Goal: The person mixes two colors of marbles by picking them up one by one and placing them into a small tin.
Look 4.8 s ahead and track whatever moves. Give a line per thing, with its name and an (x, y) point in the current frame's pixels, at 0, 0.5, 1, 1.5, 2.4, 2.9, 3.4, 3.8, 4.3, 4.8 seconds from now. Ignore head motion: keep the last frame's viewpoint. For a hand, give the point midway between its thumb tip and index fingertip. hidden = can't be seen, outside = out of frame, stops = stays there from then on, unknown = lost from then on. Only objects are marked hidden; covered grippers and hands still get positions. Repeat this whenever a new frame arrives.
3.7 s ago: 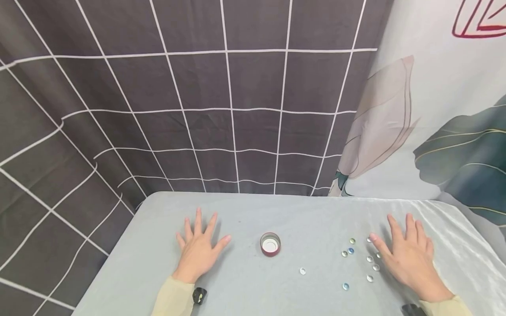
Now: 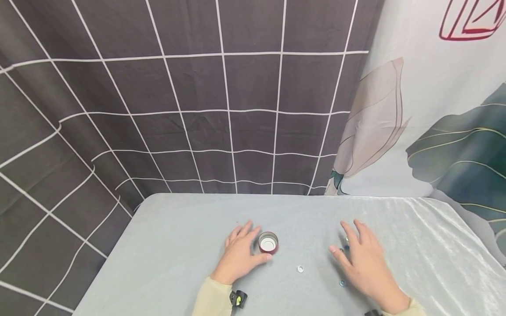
right hand: (341, 235) (330, 241) (323, 247) (311, 250) (301, 266) (301, 274) (304, 275) (304, 273) (305, 272) (306, 269)

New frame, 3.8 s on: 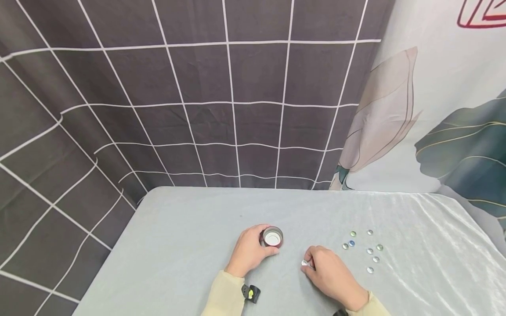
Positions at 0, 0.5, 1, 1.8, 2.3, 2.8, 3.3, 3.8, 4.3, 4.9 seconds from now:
clear glass marble: (304, 263) (305, 262) (306, 259) (303, 251) (300, 247) (297, 242) (293, 239) (288, 237) (284, 236) (282, 236)
right hand: (308, 268) (310, 268) (310, 265) (307, 254) (304, 250) (301, 245) (296, 242) (292, 240) (288, 239) (286, 239)

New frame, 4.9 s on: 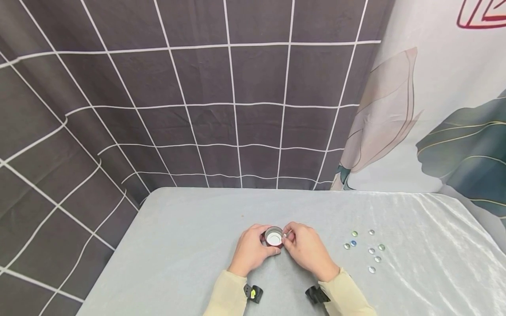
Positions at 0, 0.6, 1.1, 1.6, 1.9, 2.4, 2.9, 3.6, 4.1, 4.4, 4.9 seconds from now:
right hand: (287, 239) (283, 238) (283, 238) (283, 238) (284, 238) (287, 238) (292, 237) (299, 237) (304, 238) (308, 239) (315, 240)

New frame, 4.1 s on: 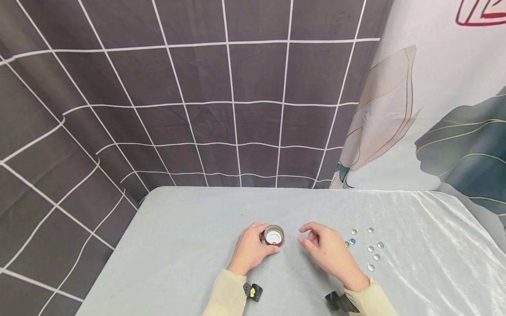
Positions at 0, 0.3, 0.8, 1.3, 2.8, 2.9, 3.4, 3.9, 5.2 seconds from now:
right hand: (303, 236) (307, 237) (314, 239) (323, 240) (345, 258) (346, 258) (349, 266) (351, 275) (351, 279)

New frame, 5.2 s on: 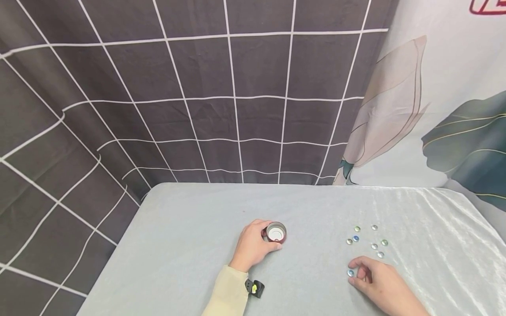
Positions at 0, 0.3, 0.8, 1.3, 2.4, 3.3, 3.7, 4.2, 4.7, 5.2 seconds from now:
light blue glass marble: (350, 273) (350, 273) (351, 273) (351, 273) hidden (347, 264) (345, 260) (343, 256) (339, 252) (333, 248)

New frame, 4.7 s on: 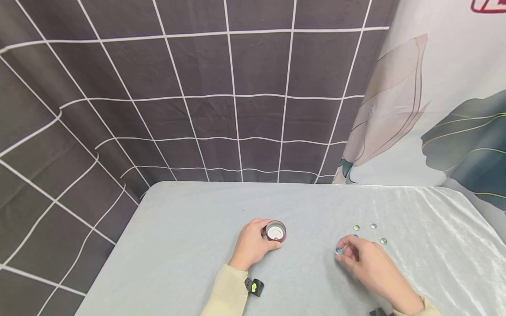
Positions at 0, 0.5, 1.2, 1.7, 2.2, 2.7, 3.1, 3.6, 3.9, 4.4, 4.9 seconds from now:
light blue glass marble: (338, 251) (333, 247) (328, 242) (324, 239) (318, 236) (313, 233) (309, 232) (304, 230) (302, 230) (296, 229) (292, 229)
right hand: (341, 256) (336, 251) (330, 245) (325, 243) (321, 239) (316, 236) (313, 235) (307, 234) (305, 234) (299, 233) (295, 232)

